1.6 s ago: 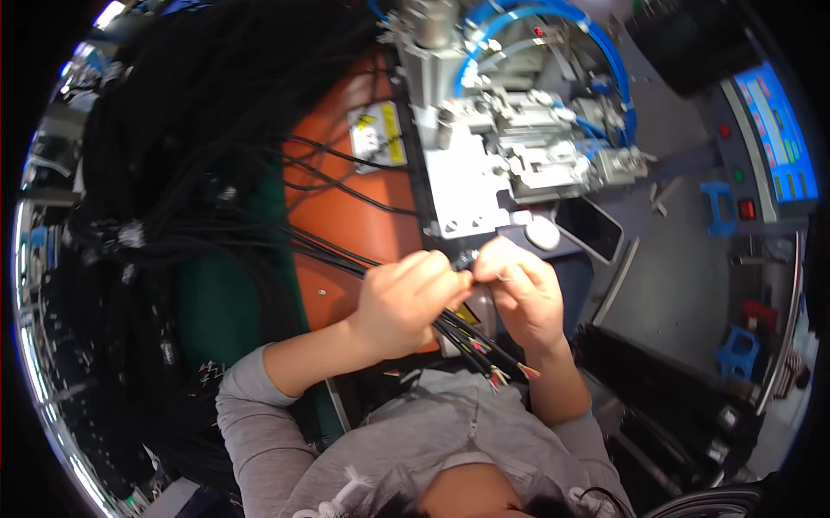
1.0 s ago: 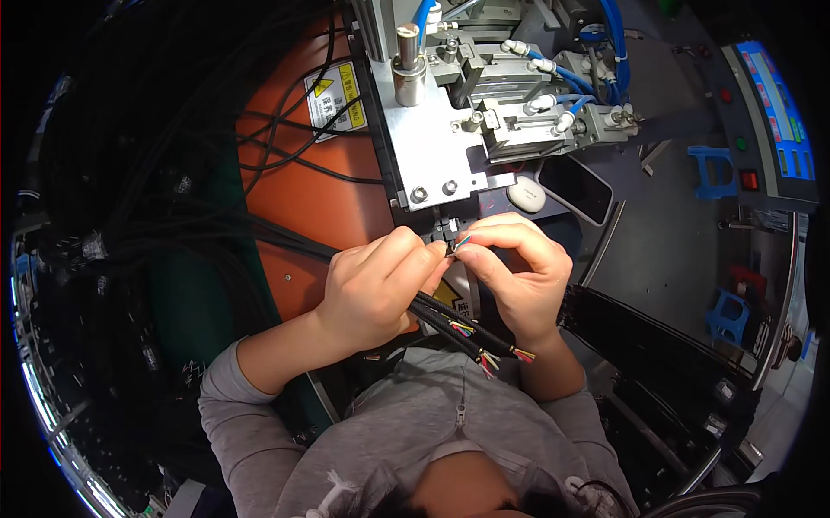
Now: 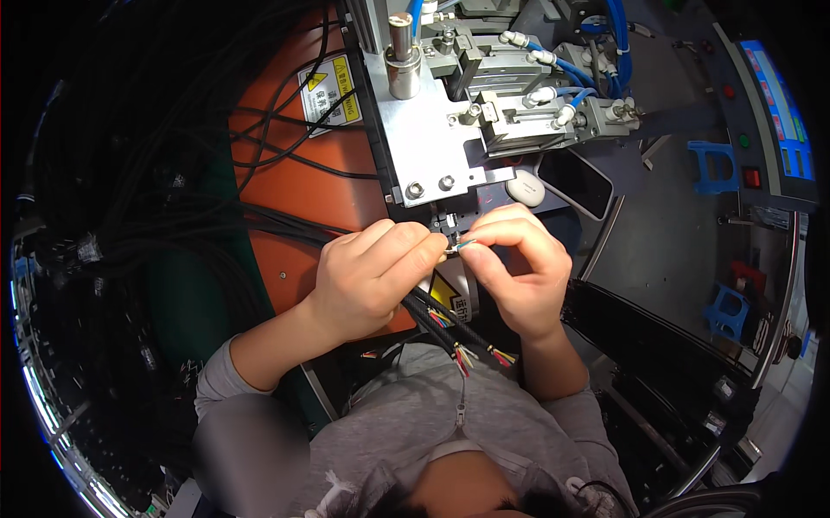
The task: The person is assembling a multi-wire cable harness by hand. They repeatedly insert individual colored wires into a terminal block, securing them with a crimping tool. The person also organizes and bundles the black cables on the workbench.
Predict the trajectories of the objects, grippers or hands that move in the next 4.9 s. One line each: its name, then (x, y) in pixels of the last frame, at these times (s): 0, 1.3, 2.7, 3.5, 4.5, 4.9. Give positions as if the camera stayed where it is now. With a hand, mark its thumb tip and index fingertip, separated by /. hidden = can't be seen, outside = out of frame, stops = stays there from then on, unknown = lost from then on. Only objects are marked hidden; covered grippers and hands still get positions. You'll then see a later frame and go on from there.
bunch of black cables: (301, 231) (317, 241) (295, 233) (293, 238) (313, 254) (313, 246)
black multi-wire cable: (449, 249) (446, 217) (352, 207) stops
black multi-wire cable: hidden hidden (468, 269) (312, 202) (309, 195) (312, 194)
left hand: (426, 263)/(436, 236) (432, 245)/(453, 218) (428, 248)/(435, 222) (433, 268)/(416, 261) (427, 249)/(453, 225) (428, 248)/(447, 228)
right hand: (460, 248)/(468, 235) (464, 217)/(467, 222) (505, 291)/(519, 268) (443, 243)/(452, 229) (466, 225)/(473, 227) (464, 218)/(463, 222)

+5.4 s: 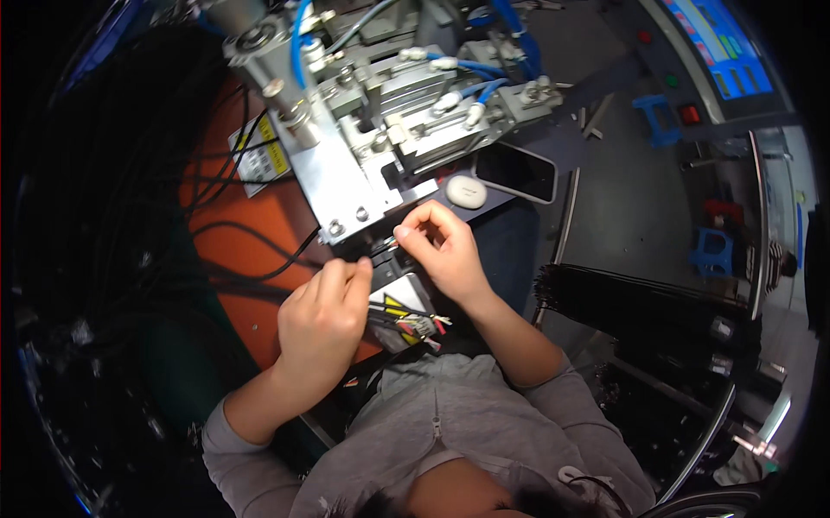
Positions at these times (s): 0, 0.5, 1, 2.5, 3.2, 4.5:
black multi-wire cable: (266, 241) (250, 206) stops
black multi-wire cable: hidden (397, 267) (383, 275) (386, 251) (383, 247) (286, 227)
left hand: (354, 285)/(362, 264) (369, 303)/(372, 271) (387, 291)/(374, 283) (372, 281)/(385, 252) (358, 281)/(365, 262) (372, 281)/(367, 277)
right hand: (396, 234)/(402, 233) (417, 275)/(424, 259) (384, 278)/(384, 264) (409, 236)/(412, 238) (404, 236)/(409, 235) (394, 255)/(409, 256)

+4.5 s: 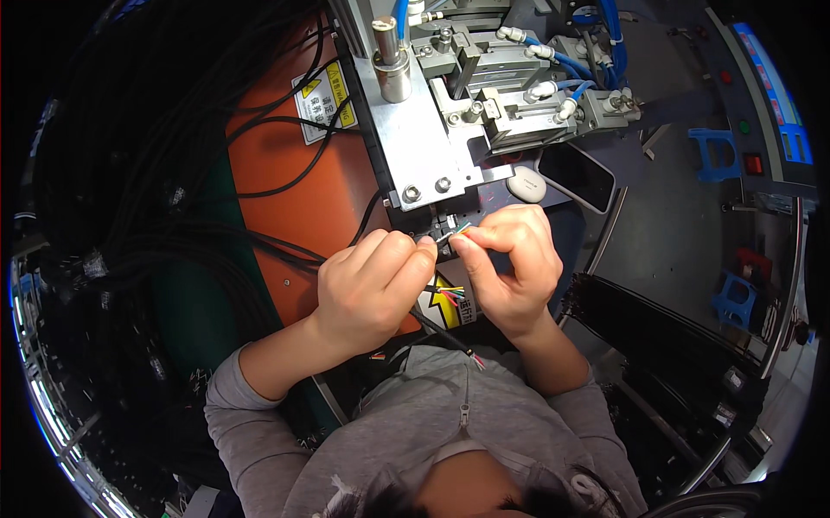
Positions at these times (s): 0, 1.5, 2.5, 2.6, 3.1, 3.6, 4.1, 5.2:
bunch of black cables: (292, 255) (296, 258) (290, 243) (291, 242) (295, 239) (306, 243) (308, 249) (292, 252)
black multi-wire cable: (441, 241) (440, 220) (351, 208) stops
black multi-wire cable: hidden hidden (452, 244) (450, 246) (448, 233) (447, 224) (444, 224) (338, 225)
left hand: (426, 257)/(424, 251) (427, 241)/(437, 225) (440, 258)/(436, 239) (440, 259)/(433, 243) (419, 251)/(435, 232) (426, 254)/(456, 231) (424, 252)/(448, 225) (437, 288)/(449, 258)
right hand: (456, 234)/(473, 238) (457, 212)/(466, 208) (452, 237)/(468, 218) (448, 245)/(454, 230) (463, 240)/(478, 235) (469, 218)/(475, 218) (466, 218)/(471, 220) (459, 287)/(465, 276)

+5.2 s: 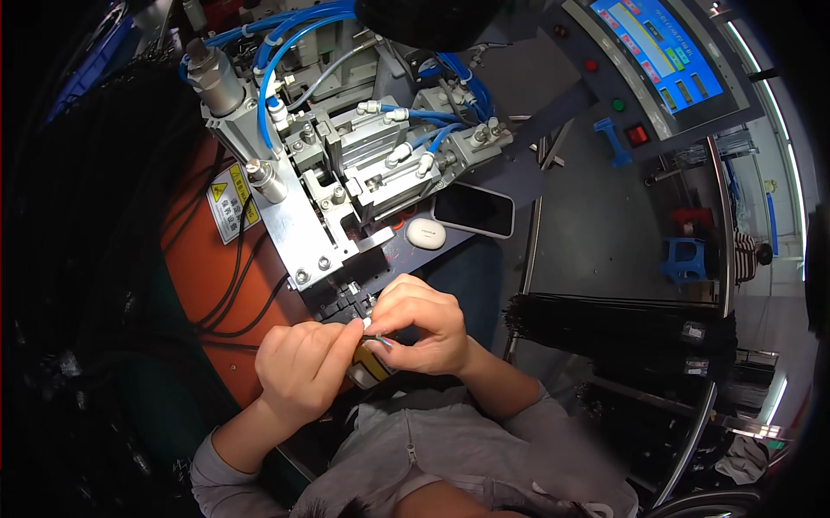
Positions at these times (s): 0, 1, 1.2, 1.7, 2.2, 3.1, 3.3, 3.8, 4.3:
black multi-wire cable: (367, 337) (344, 311) (347, 303) (345, 291) (348, 292) (270, 306) (252, 317) stops
left hand: (353, 349)/(354, 321) (350, 325)/(341, 319) (342, 330)/(347, 309) (345, 316)/(356, 292) (344, 314)/(346, 299) (309, 323)/(311, 310) (307, 326)/(303, 312) (169, 353)/(162, 338) (94, 349)/(87, 353)
right hand: (372, 343)/(371, 333) (357, 303)/(368, 297) (370, 301)/(377, 296) (370, 282)/(373, 279) (371, 278)/(376, 283) (600, 475)/(585, 445) outside/(580, 490) outside (205, 382)/(200, 330)

